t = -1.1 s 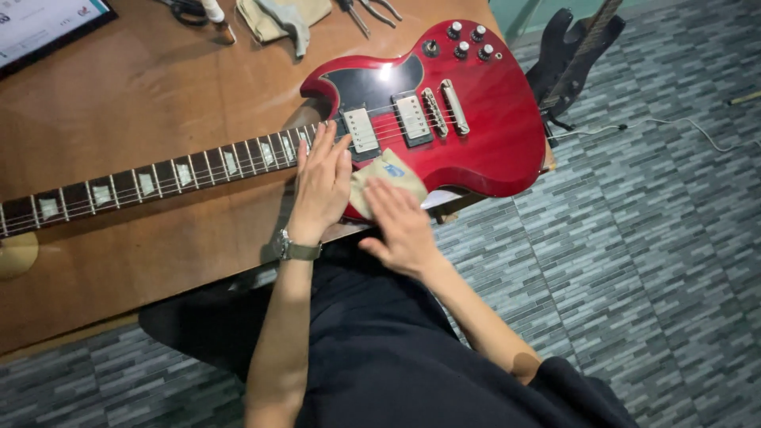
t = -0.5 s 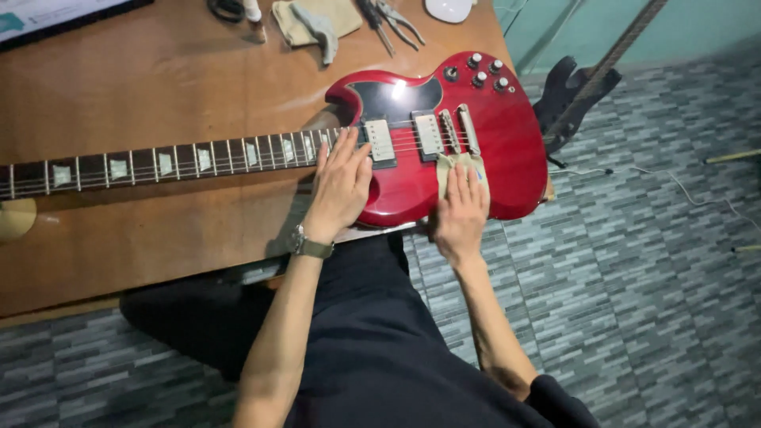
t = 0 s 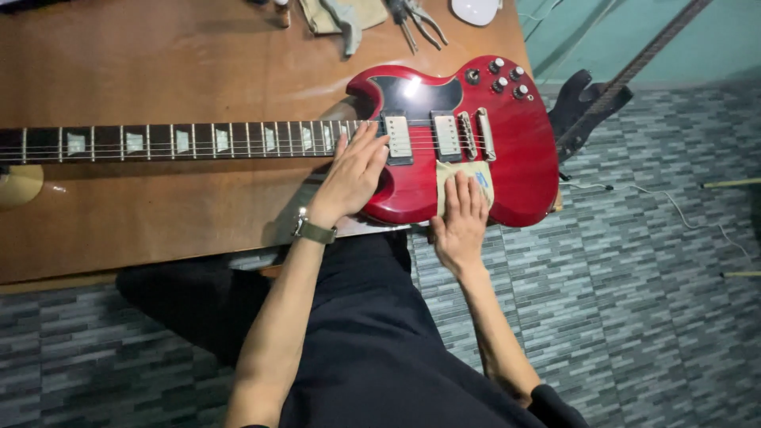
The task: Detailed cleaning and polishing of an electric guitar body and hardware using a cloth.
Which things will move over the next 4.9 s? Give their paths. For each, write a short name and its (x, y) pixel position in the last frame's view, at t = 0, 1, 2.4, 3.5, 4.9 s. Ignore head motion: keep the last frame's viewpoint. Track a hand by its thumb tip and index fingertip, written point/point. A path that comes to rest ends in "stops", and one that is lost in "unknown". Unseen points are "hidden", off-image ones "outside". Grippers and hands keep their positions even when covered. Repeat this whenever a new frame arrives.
beige polishing cloth with blue logo: (465, 184) (542, 193) (420, 202) (538, 208) (523, 81)
left hand: (388, 150)/(390, 139) (385, 185)/(384, 175) (317, 189)/(360, 189) (315, 191)/(360, 190) (293, 186)/(350, 187)
right hand: (426, 220)/(443, 181) (502, 210)/(535, 185) (375, 252)/(401, 205) (497, 211)/(541, 206) (518, 73)/(519, 67)

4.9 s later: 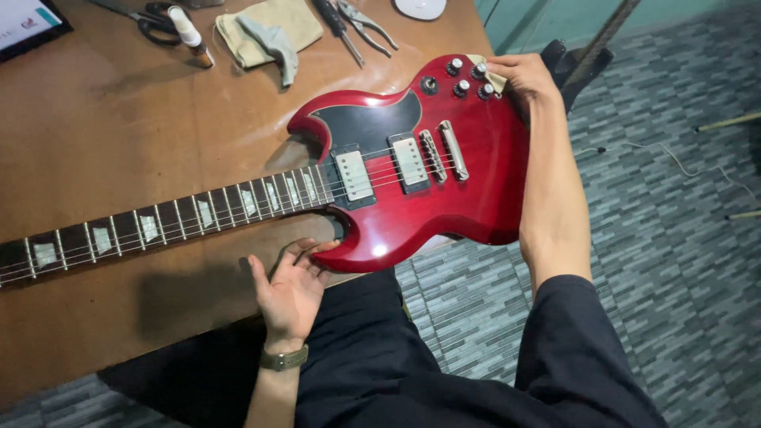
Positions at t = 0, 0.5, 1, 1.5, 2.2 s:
beige polishing cloth with blue logo: (490, 75) (453, 56) (383, 96) (286, 115) (467, 116)
right hand: (483, 68)/(483, 60) (451, 55)/(446, 52) (374, 90)/(367, 89) (312, 139)/(281, 130) (478, 135)/(465, 128)

